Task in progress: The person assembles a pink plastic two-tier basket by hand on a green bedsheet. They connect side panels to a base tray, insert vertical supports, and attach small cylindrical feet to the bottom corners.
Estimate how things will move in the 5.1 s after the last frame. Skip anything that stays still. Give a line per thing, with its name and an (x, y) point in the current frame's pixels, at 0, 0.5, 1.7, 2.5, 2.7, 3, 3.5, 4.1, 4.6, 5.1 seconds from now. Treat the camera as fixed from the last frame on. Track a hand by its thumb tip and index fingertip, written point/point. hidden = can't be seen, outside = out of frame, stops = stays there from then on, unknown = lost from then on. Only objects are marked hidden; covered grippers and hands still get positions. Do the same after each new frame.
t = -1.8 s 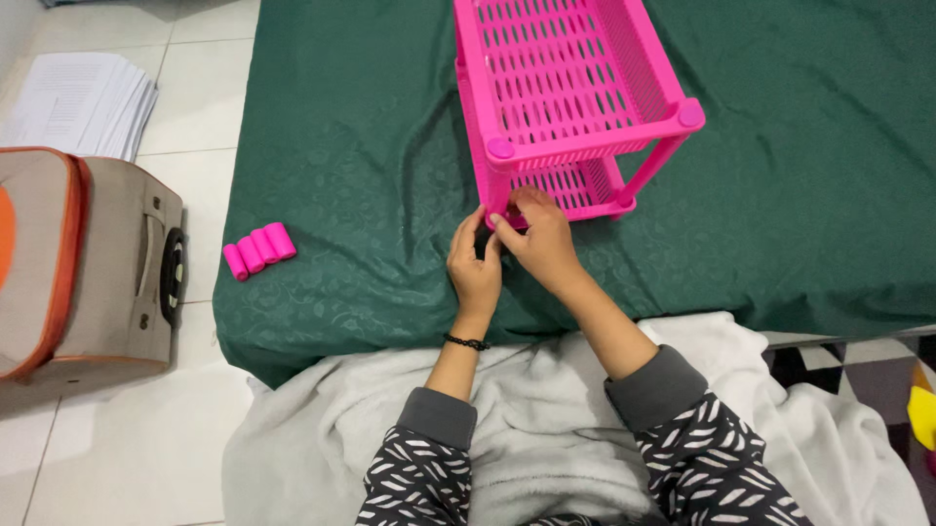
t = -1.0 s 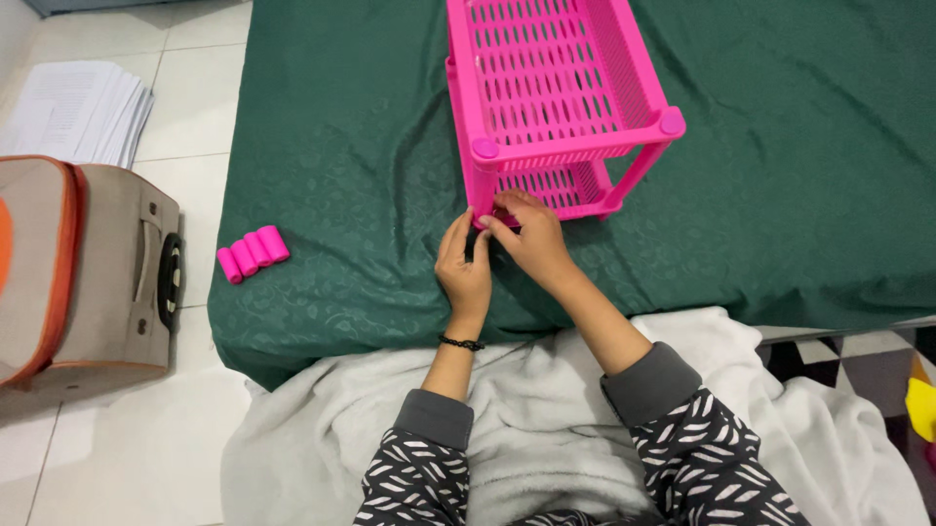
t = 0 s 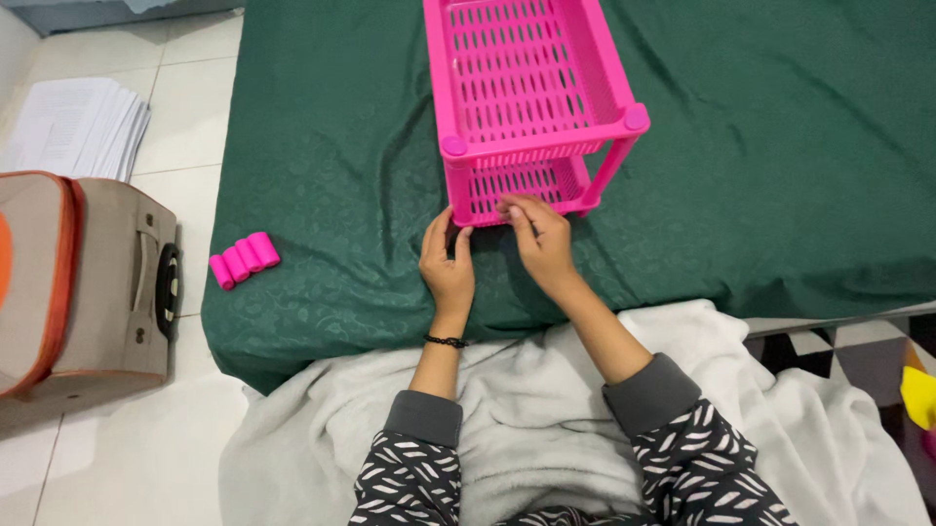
pink two-tier plastic basket: (524, 99) (495, 85) (484, 91) (490, 88) (486, 83) (491, 82) (492, 80) (501, 90) (503, 83) (483, 74)
left hand: (466, 227)/(451, 207) (431, 214)/(417, 193) (548, 196)/(535, 178) (548, 204)/(539, 186) (547, 202)/(536, 185) (523, 206)/(522, 191) (490, 212)/(487, 200) (519, 215)/(504, 198) (517, 213)/(505, 194) (488, 218)/(471, 197)
right hand: (516, 208)/(505, 197) (595, 209)/(595, 206) (537, 219)/(549, 198) (534, 222)/(547, 202) (533, 222)/(547, 202) (530, 220)/(543, 202) (545, 212)/(565, 189) (537, 188)/(558, 188) (535, 192)/(557, 191) (518, 200)/(507, 195)

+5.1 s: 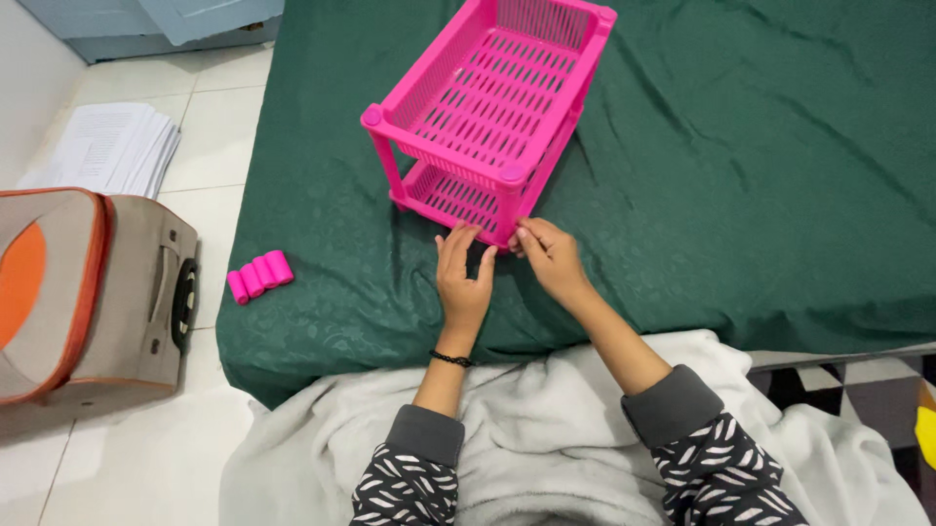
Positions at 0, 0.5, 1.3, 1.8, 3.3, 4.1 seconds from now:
pink two-tier plastic basket: (491, 114) (489, 116) (471, 135) (467, 131) (459, 124) (459, 126)
left hand: (493, 248)/(477, 228) (510, 240)/(492, 221) (383, 231)/(363, 212) (511, 240)/(504, 221) (565, 207)/(557, 188) (555, 222)/(548, 205)
right hand: (522, 231)/(512, 227) (588, 221)/(578, 213) (602, 216)/(598, 208) (591, 216)/(587, 204) (556, 224)/(563, 210) (559, 234)/(560, 220)

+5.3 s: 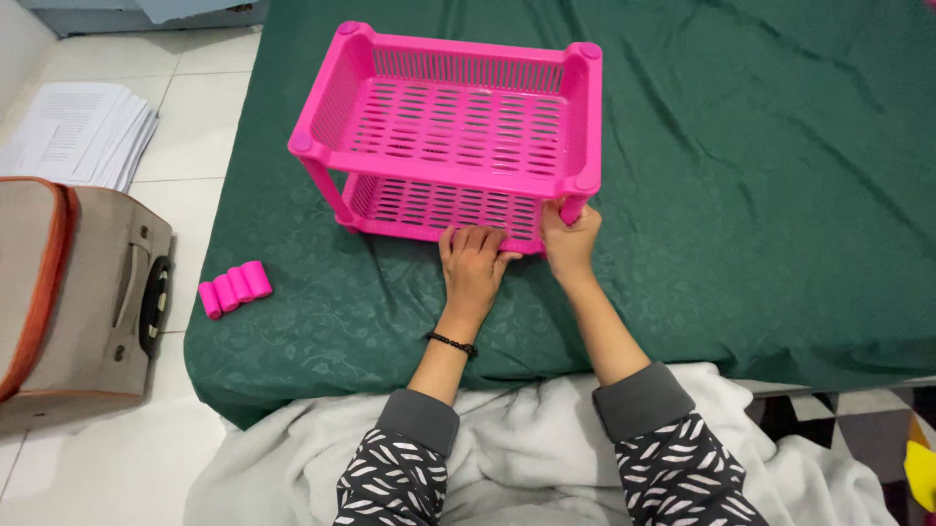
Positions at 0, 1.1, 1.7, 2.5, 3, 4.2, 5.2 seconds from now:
pink two-tier plastic basket: (453, 137) (530, 118) (507, 124) (504, 128) (502, 122) (506, 128) (503, 134)
left hand: (520, 254)/(504, 234) (470, 261)/(455, 249) (460, 261)/(448, 250) (487, 269)/(461, 250) (431, 241)/(418, 229) (537, 260)/(517, 239) (537, 260)/(514, 242)
right hand: (547, 201)/(548, 217) (520, 202)/(524, 196) (499, 225)/(489, 213) (604, 177)/(608, 158) (563, 210)/(562, 190) (535, 209)/(538, 224) (539, 212)/(540, 227)

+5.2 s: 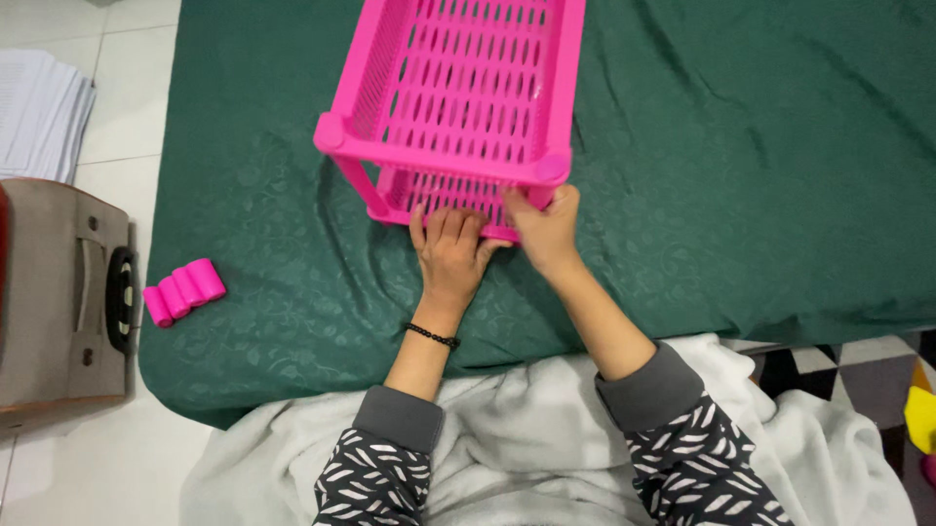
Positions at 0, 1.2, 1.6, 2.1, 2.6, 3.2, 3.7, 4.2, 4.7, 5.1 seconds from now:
pink two-tier plastic basket: (458, 96) (452, 89) (477, 84) (476, 86) stops
pink cylindrical foot: (209, 279) (209, 279) (209, 279) (209, 279) (223, 282) (261, 263) (338, 250) (433, 261) (424, 260) (420, 233)
left hand: (511, 238)/(484, 219) (506, 242)/(474, 211) (488, 236)/(451, 196) (268, 279)/(245, 271) (239, 292)/(201, 283) (269, 278)/(246, 266) (341, 269)/(329, 252) (433, 269)/(429, 254) (419, 276)/(418, 251) (426, 245)/(408, 224)
right hand: (509, 184)/(511, 201) (525, 232)/(531, 211) (503, 232)/(521, 213) (476, 239)/(497, 221) (487, 249)/(504, 232) (492, 251)/(506, 236) (494, 248)/(505, 234) (495, 263)/(495, 253) (533, 183)/(529, 182) (497, 216)/(494, 180)

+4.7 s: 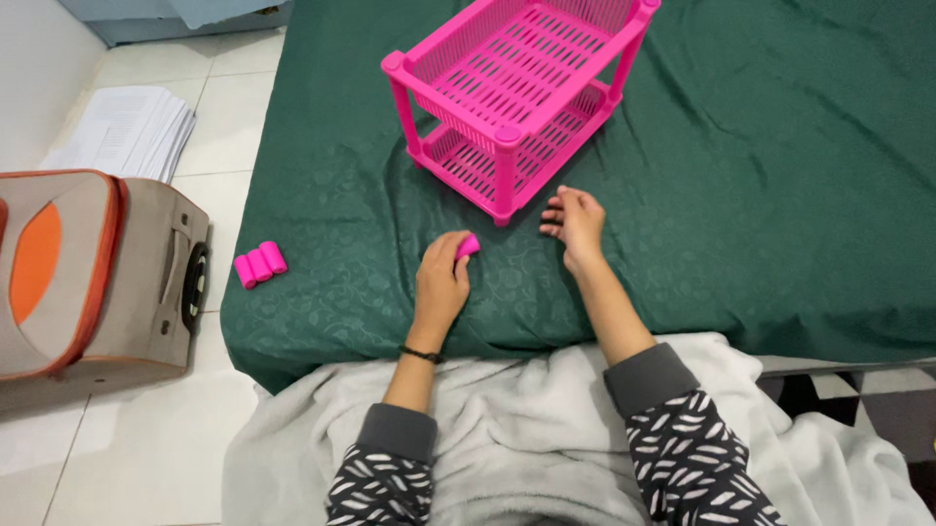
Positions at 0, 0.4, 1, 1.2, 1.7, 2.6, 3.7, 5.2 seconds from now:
pink two-tier plastic basket: (519, 91) (516, 95) (531, 82) (532, 83) (524, 86) (537, 89) (543, 93) (530, 119)
pink cylindrical foot: (467, 247) (464, 224) (458, 227) (461, 224) (458, 224) (465, 222) (462, 217) (466, 407)
left hand: (463, 255)/(464, 232) (470, 232)/(457, 211) (464, 234)/(449, 213) (468, 230)/(450, 210) (465, 229)/(446, 210) (472, 225)/(454, 206) (471, 216)/(454, 197) (357, 267)/(342, 256)
right hand: (563, 192)/(560, 191) (531, 212)/(530, 180) (503, 196)/(513, 172) (501, 198)/(511, 175) (496, 201)/(505, 177) (499, 202)/(510, 180) (501, 206)/(512, 182) (485, 232)/(496, 209)

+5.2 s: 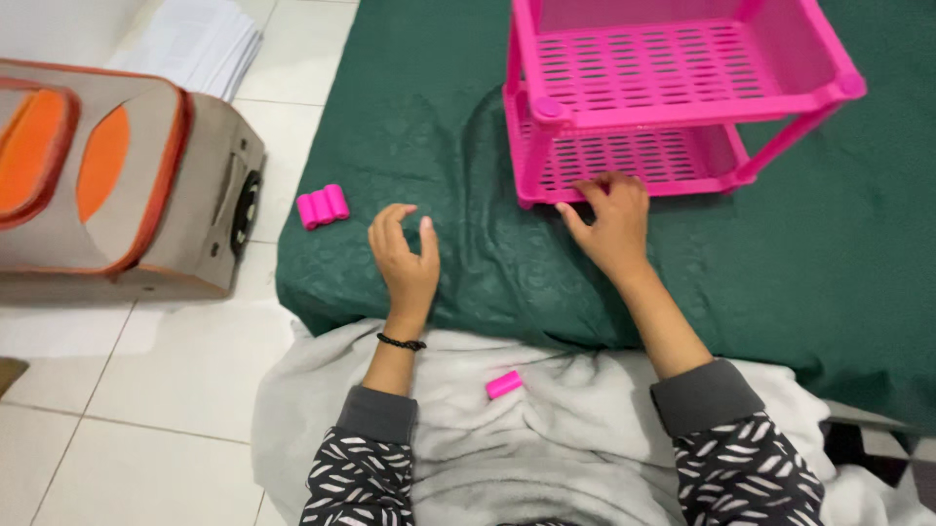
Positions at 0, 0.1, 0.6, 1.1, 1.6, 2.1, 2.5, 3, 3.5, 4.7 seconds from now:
pink two-tier plastic basket: (658, 91) (659, 85) (651, 88) (660, 86) (673, 78) (673, 78) (671, 78) (669, 81) (662, 84) (652, 91)
pink cylindrical foot: (336, 202) (336, 202) (342, 200) (391, 190) (509, 195) (520, 203) (524, 201) (522, 198) (519, 195) (511, 201)
left hand: (425, 223)/(412, 208) (398, 217)/(380, 203) (361, 205)/(334, 183) (400, 194)/(388, 175) (505, 199)/(509, 180) (516, 205)/(517, 184) (530, 210)/(517, 186) (527, 204)/(511, 173) (523, 197)/(502, 173) (509, 198)/(503, 185)
right hand: (562, 209)/(580, 186) (563, 209)/(580, 185) (560, 207)/(574, 186) (558, 204)/(573, 183) (564, 192)/(579, 173) (559, 190)/(576, 171) (559, 191)/(576, 171) (558, 192)/(574, 172) (552, 196)/(566, 176) (602, 204)/(616, 189)

